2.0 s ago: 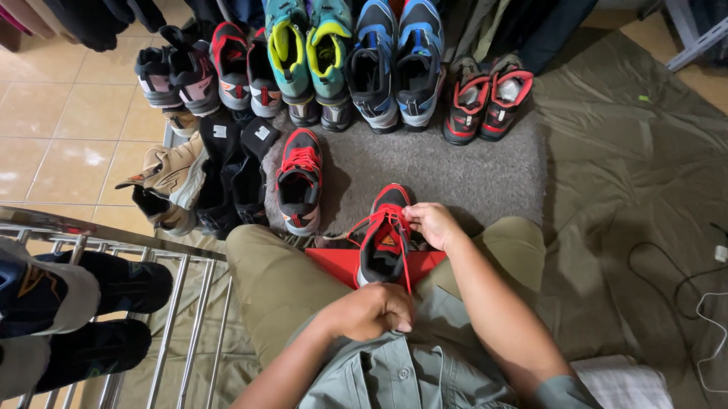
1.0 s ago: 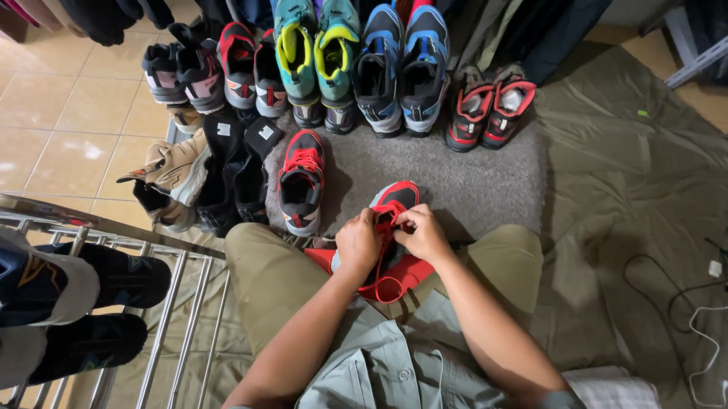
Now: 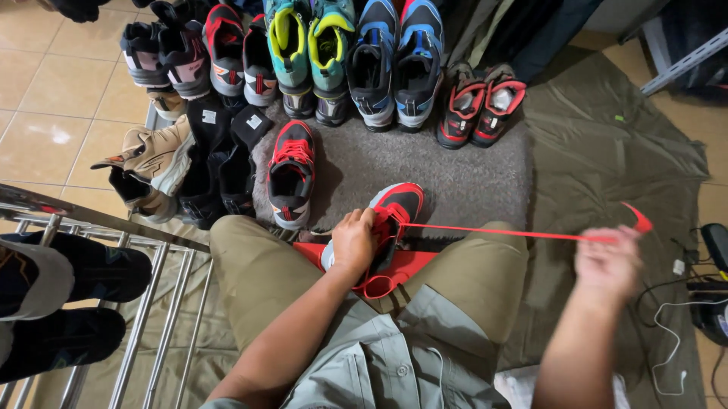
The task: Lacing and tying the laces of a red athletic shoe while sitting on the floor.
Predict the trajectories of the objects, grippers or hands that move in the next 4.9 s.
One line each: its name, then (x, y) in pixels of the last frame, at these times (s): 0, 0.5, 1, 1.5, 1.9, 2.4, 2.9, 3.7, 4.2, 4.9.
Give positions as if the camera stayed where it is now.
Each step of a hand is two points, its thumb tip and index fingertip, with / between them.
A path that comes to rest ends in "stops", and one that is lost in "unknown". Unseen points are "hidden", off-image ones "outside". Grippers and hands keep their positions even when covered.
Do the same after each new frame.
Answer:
red shoelace: (455, 228) (457, 248) (385, 232) (383, 232) (380, 231) (378, 226) (380, 215) (436, 228) (438, 230) (376, 213)
left hand: (370, 232)/(371, 219) (369, 231)/(370, 219) (370, 230)/(371, 228) (368, 231)/(371, 229) (364, 231)/(370, 221) (367, 222)/(377, 218) (353, 222)/(366, 212) (351, 222)/(358, 208) (353, 223)/(360, 209) (357, 219)/(352, 209)
right hand: (604, 255)/(628, 227) (627, 218)/(634, 213) (397, 216)/(390, 216) (389, 214)/(391, 218) (380, 212)/(382, 216) (375, 226)/(378, 221) (439, 210)/(432, 209) (664, 269)/(659, 278) (628, 252)/(628, 251) (392, 225)/(396, 220)

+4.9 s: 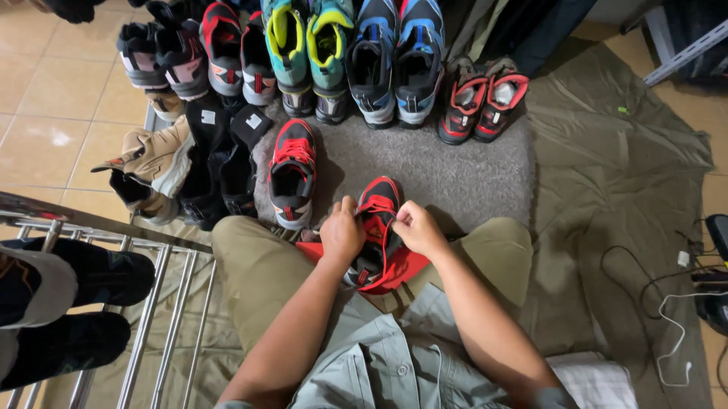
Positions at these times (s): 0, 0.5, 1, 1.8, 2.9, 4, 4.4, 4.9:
red shoelace: (378, 214) (383, 218) (383, 221) (388, 215) (383, 219) (377, 210) (369, 209) (362, 214)
left hand: (359, 220)/(354, 211) (388, 251)/(387, 244) (313, 169)/(324, 183) (342, 188)/(349, 178) (383, 235)/(380, 205) (385, 231)/(393, 230) (380, 232)/(385, 220) (373, 240)/(381, 229)
right hand: (395, 226)/(399, 220) (391, 231)/(397, 225) (393, 231)/(398, 226) (393, 230)/(398, 225) (398, 229)/(397, 220) (393, 230)/(393, 229) (392, 226)/(393, 225) (390, 231)/(385, 228)

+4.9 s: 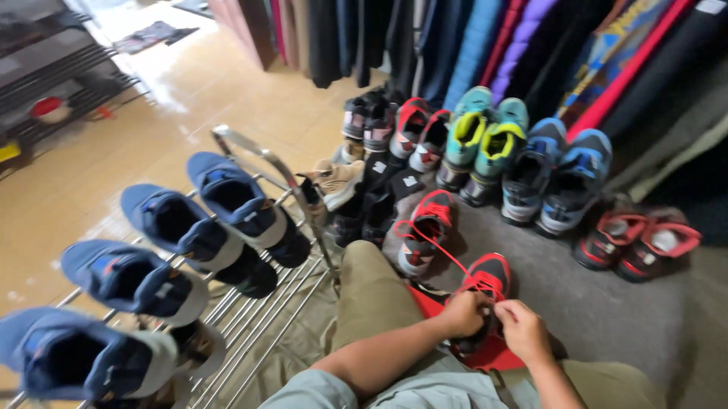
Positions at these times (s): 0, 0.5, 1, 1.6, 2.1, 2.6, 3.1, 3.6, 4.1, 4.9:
red and black athletic shoe: (479, 302) (475, 303) (477, 301) (475, 310) (481, 318) (497, 314) stops
red shoelace: (479, 285) (475, 287) (478, 287) (481, 290) (489, 296) (505, 301) (509, 302) stops
left hand: (480, 313)/(491, 308) (484, 307)/(480, 313) (483, 311)/(484, 313) (454, 291)/(457, 280) (452, 285)/(454, 263) (496, 318)/(492, 313) (497, 319)/(495, 318) (493, 320)/(491, 316) (488, 324)/(483, 324) (494, 317)/(497, 313)
right hand: (501, 312)/(497, 307) (493, 309)/(493, 309) (500, 312)/(501, 302) (495, 311)/(493, 310) (500, 320)/(501, 319) (516, 322)/(516, 316) (535, 311)/(532, 307) (558, 306)/(555, 308) (540, 310)/(538, 314) (528, 308)/(527, 311)

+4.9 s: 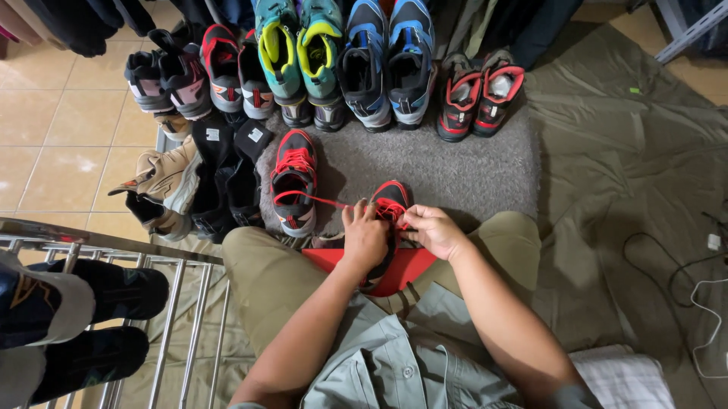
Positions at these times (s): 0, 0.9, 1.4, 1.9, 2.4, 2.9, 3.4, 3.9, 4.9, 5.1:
red and black athletic shoe: (382, 232) (386, 232) (386, 231) (385, 232) (385, 233) (385, 234) (375, 229) (369, 235) stops
red shoelace: (389, 212) (388, 215) (388, 213) (387, 221) (389, 220) (385, 216) (392, 211) (462, 242) (377, 240) (378, 238)
left hand: (384, 235)/(385, 230) (376, 253)/(378, 251) (383, 268)/(383, 265) (398, 294)/(384, 301) (389, 303)/(376, 315) (376, 231)/(367, 232) (377, 236)/(376, 215) (362, 236)/(371, 220) (365, 236)/(372, 231) (365, 236)/(369, 233)
right hand: (404, 214)/(405, 217) (399, 221)/(399, 222) (397, 222)/(398, 220) (399, 222)/(400, 220) (399, 225)/(401, 222) (390, 228)/(402, 230) (436, 192)/(429, 196) (675, 223)/(666, 218) (385, 227)/(374, 223) (387, 226)/(376, 229)

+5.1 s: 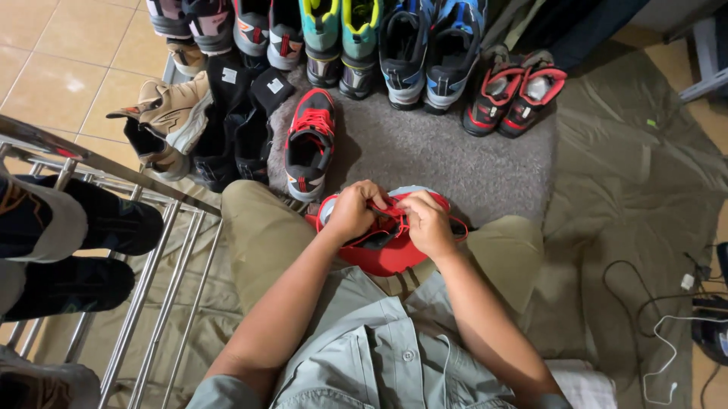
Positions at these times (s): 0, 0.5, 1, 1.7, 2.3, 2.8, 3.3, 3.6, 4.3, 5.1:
red and black athletic shoe: (383, 216) (386, 214) (387, 209) (386, 204) (382, 201) (380, 197) (389, 208) stops
red shoelace: (394, 216) (391, 214) (389, 207) (397, 193) (395, 186) (410, 193) (395, 190) (394, 193) (399, 192) (403, 188)
left hand: (380, 212)/(385, 209) (380, 211)/(385, 205) (380, 206)/(386, 196) (379, 203)/(396, 193) (360, 189)/(370, 184) (360, 190)/(367, 185) (389, 223)/(362, 201) (374, 280)/(369, 214) (302, 145)/(287, 127) (376, 188)/(381, 182)
right hand: (406, 205)/(394, 207) (399, 203)/(396, 199) (400, 198)/(397, 195) (388, 203)/(395, 201) (502, 179)/(497, 191) (579, 214)/(571, 212) (406, 209)/(411, 206) (407, 215)/(414, 207) stops

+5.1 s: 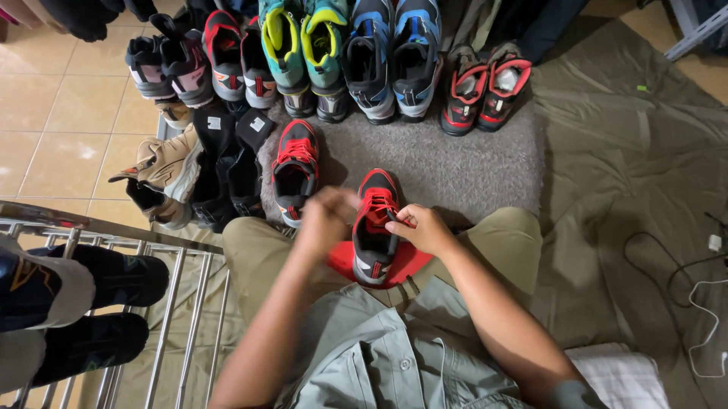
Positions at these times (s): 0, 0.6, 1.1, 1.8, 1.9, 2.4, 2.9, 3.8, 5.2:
red shoelace: (378, 204) (374, 205) (374, 205) (369, 201) (370, 202) (373, 200) (398, 223) (378, 208) (374, 207)
left hand: (352, 209)/(356, 202) (391, 204)/(392, 206) (336, 196)/(352, 185) (390, 230)/(386, 227) (389, 227)/(388, 229) (390, 230)/(391, 215) (375, 226)/(367, 207) (387, 224)/(371, 224) (358, 238)/(362, 227)
right hand: (391, 231)/(400, 222) (395, 216)/(398, 205) (390, 234)/(395, 227) (397, 231)/(394, 223) (399, 229)/(394, 224) (411, 208)/(406, 209) (511, 185)/(503, 187) (402, 219)/(395, 206) (368, 225)/(368, 226)

